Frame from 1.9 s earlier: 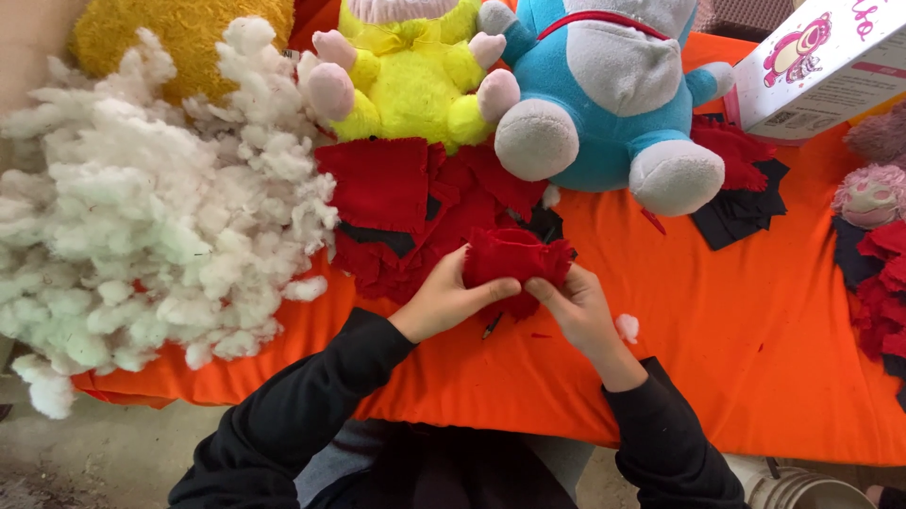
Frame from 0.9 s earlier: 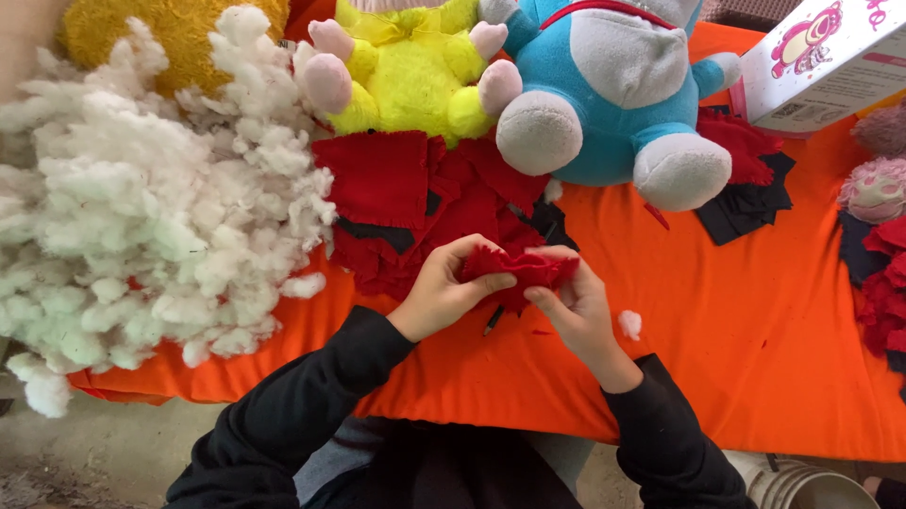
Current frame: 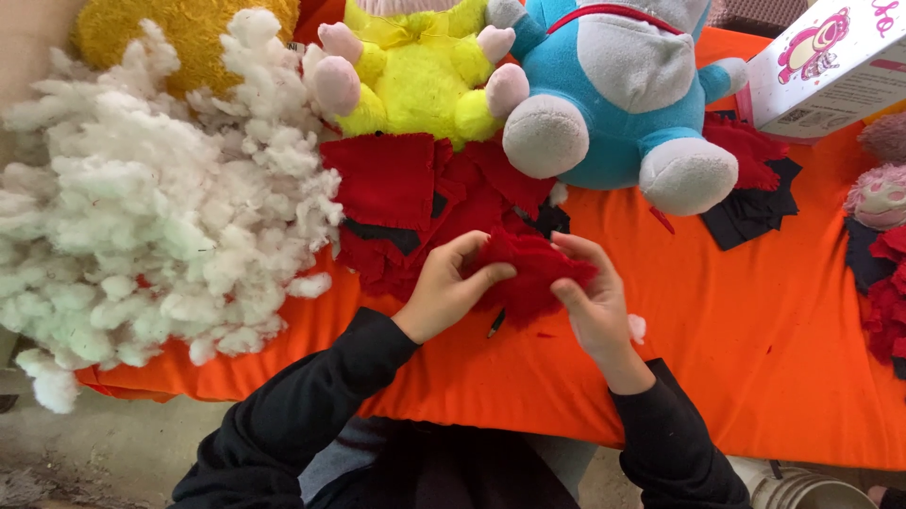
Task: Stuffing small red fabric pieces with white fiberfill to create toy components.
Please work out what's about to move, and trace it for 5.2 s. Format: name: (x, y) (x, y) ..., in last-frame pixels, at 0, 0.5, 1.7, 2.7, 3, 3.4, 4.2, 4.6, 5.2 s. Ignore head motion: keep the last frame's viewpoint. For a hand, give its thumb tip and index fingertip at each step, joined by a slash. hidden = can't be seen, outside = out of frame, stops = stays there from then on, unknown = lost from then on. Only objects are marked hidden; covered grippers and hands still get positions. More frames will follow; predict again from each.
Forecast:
small red fabric pouch: (531, 273) (513, 265) (522, 275) (533, 260) (547, 246) (547, 246) (526, 245) (531, 246) (541, 260)
left hand: (517, 268)/(516, 255) (524, 272)/(523, 255) (525, 281)/(524, 272) (524, 272)/(521, 256) (528, 286)/(522, 274) (527, 275)/(524, 270) (518, 276)/(501, 310) (518, 278)/(498, 308) (524, 292)/(491, 312)
right hand: (552, 280)/(558, 237) (538, 269)/(540, 257) (542, 277)/(541, 280) (531, 279)/(524, 261) (545, 271)/(537, 252) (537, 281)/(527, 280) (533, 299)/(519, 287) (535, 295)/(521, 285) (549, 284)/(532, 277)

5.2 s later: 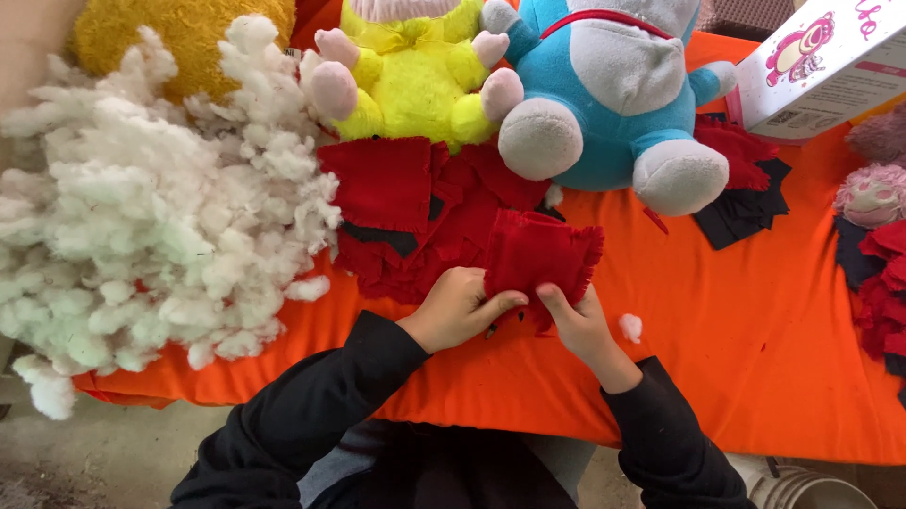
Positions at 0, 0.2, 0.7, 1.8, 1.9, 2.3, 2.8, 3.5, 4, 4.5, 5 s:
small red fabric pouch: (541, 260) (535, 265) (528, 281) (518, 269) (512, 269) (492, 249) (513, 289) (500, 275) stops
small white fiberfill tuft: (631, 327) (631, 327) (631, 327) (631, 327) (631, 327) (606, 296) (571, 255) (527, 279) (524, 280) (533, 271) (533, 274)
left hand: (525, 291)/(491, 311) (519, 274)/(504, 302) (512, 274)/(516, 268) (514, 272)/(507, 257) (510, 270)/(502, 256) (480, 261)/(475, 248) (511, 293)/(510, 280) (522, 281)/(518, 274) (523, 279)/(525, 271) (522, 277)/(525, 267) (529, 283)/(531, 267)
right hand: (548, 285)/(531, 277) (535, 288)/(523, 280) (525, 288)/(534, 273) (532, 282)/(572, 258) (533, 291)/(575, 275) (590, 308)/(616, 282) (569, 259)/(575, 242) (528, 281)/(531, 278) (531, 280)/(531, 274) (559, 265)/(558, 258) (537, 282)/(542, 261)

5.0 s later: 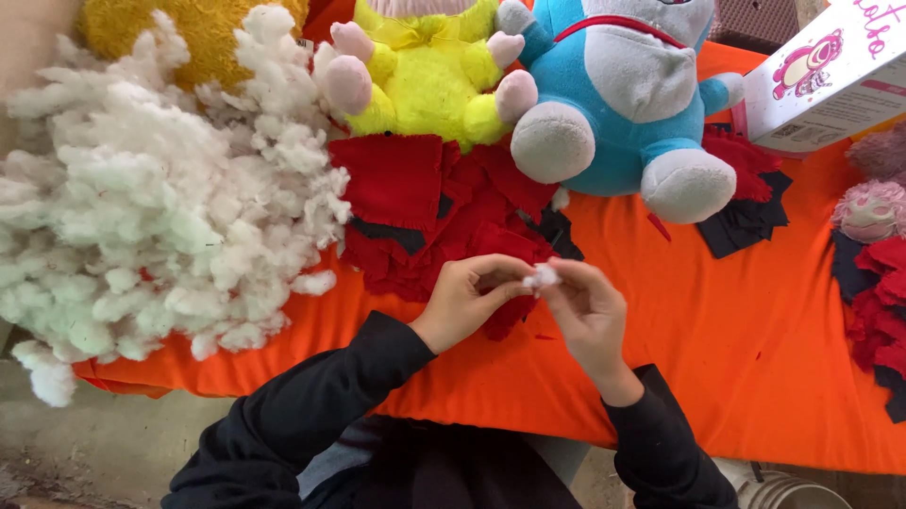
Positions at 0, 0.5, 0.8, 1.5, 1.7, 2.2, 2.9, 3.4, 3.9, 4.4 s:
small red fabric pouch: (507, 276) (509, 275) (502, 253) (484, 254) (487, 254) (494, 259) (501, 265) (508, 272) (524, 265) (521, 262)
small white fiberfill tuft: (542, 277) (570, 260) (571, 263) (522, 239) (520, 230) hidden hidden hidden hidden hidden
left hand: (536, 285)/(538, 270) (512, 280)/(481, 232) (504, 253)/(486, 241) (508, 262)/(479, 232) (504, 259)/(481, 231) (510, 264)/(505, 242) (510, 270)/(513, 244) (521, 283)/(529, 250) (516, 273)/(524, 234) (513, 266)/(515, 244)
right hand: (543, 285)/(549, 264) (577, 261)/(572, 250) (580, 262)/(572, 251) (532, 247)/(522, 248) (498, 265)/(522, 236) (506, 257)/(513, 264) (497, 271)/(525, 255) (496, 282)/(521, 286) (501, 287)/(519, 275) (516, 273)/(525, 265)

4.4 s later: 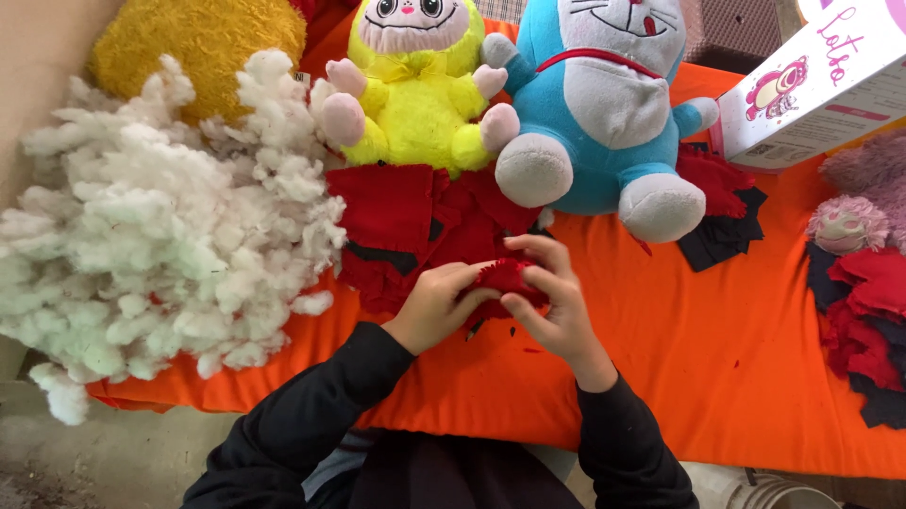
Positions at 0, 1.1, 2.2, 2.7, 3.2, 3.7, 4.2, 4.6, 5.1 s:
left hand: (498, 287)/(500, 267) (497, 293)/(506, 266) (504, 292)/(505, 262) (498, 287)/(507, 254) (498, 292)/(499, 270) (486, 273)/(475, 270) (479, 257)/(486, 271) (475, 254)/(490, 248) (504, 275)/(498, 273)
right hand: (500, 295)/(508, 287) (489, 303)/(501, 294) (511, 286)/(524, 279) (510, 286)/(506, 284) (496, 296)/(506, 287) (498, 282)/(505, 259) (512, 266)/(507, 275) (517, 263)/(513, 265) (516, 263)/(510, 274)

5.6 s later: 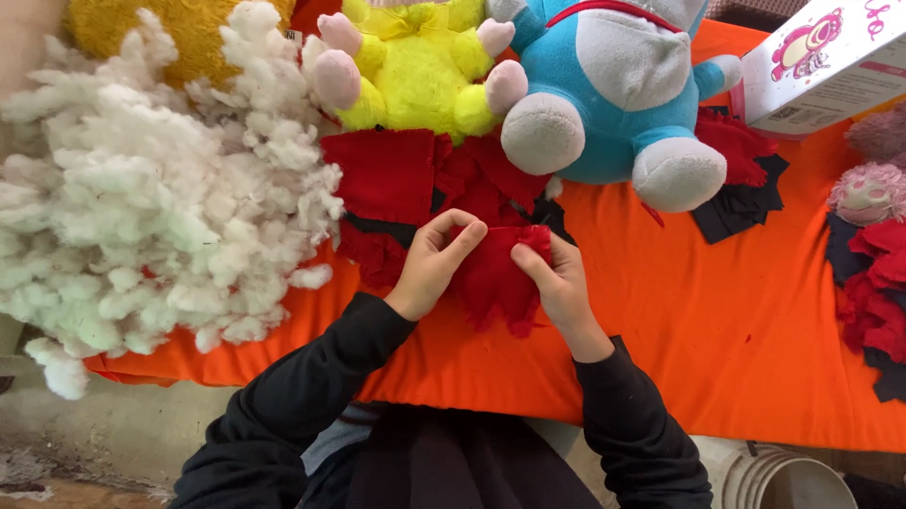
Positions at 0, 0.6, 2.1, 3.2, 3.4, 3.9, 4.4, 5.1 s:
small red fabric pouch: (503, 273) (510, 253) (514, 259) (514, 264) (516, 252) (510, 259) (494, 259) (515, 234)
left hand: (482, 225)/(486, 230) (500, 248)/(500, 230) (505, 256)/(495, 255) (506, 243)/(504, 252) (511, 246)/(510, 243) (502, 250)/(499, 252) (486, 233)/(467, 249) (516, 256)/(507, 246)
right hand: (513, 246)/(513, 258) (533, 234)/(525, 242) (539, 237)/(531, 250) (537, 231)/(528, 249) (533, 228)/(528, 221) (513, 249)/(522, 243) (494, 260)/(499, 243) (508, 258)/(505, 253)

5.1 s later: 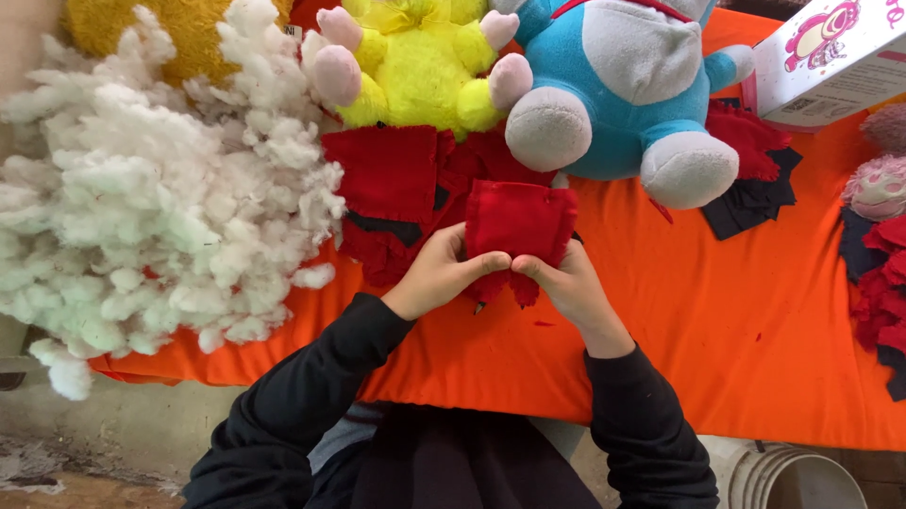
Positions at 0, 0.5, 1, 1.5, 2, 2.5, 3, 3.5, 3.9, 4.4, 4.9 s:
small red fabric pouch: (518, 230) (523, 219) (522, 231) (524, 263) (507, 255) (505, 265) (503, 270) (500, 272) (500, 286) (502, 279) (499, 261)
left hand: (519, 254)/(510, 243) (523, 262)/(519, 246) (523, 268)/(520, 249) (512, 267)/(505, 256) (504, 244)/(500, 241) (502, 244)/(502, 240) (501, 243)/(504, 239) (493, 228)/(499, 234) (503, 242)/(504, 246) (504, 244)/(502, 246) (494, 232)/(494, 235)
right hand: (511, 255)/(508, 250) (521, 260)/(512, 253) (516, 278)/(513, 252) (521, 264)/(515, 254) (518, 245)/(520, 249) (522, 244)/(518, 254) (516, 248)/(521, 251) (516, 246)/(513, 254) (510, 263)/(510, 267) (514, 255)/(518, 270) (509, 259)/(506, 252)

